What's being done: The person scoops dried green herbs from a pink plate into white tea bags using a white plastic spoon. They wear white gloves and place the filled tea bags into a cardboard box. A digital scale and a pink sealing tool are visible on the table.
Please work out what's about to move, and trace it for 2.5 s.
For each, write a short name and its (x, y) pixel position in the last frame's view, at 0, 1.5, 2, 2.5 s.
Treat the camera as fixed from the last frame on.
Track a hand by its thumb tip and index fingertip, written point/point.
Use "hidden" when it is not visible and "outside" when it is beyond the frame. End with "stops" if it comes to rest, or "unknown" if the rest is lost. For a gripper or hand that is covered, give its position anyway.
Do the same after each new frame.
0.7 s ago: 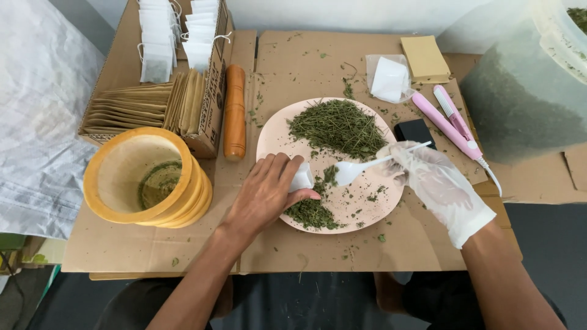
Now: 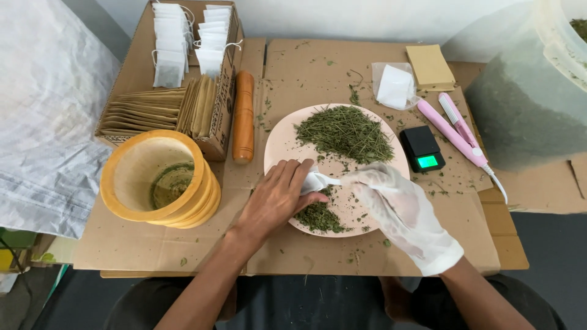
white plastic spoon: (341, 182) (354, 187) (373, 170) (344, 187)
right hand: (357, 193)/(353, 182) (362, 170)/(358, 186) (398, 156)/(390, 158) (363, 187)/(349, 191)

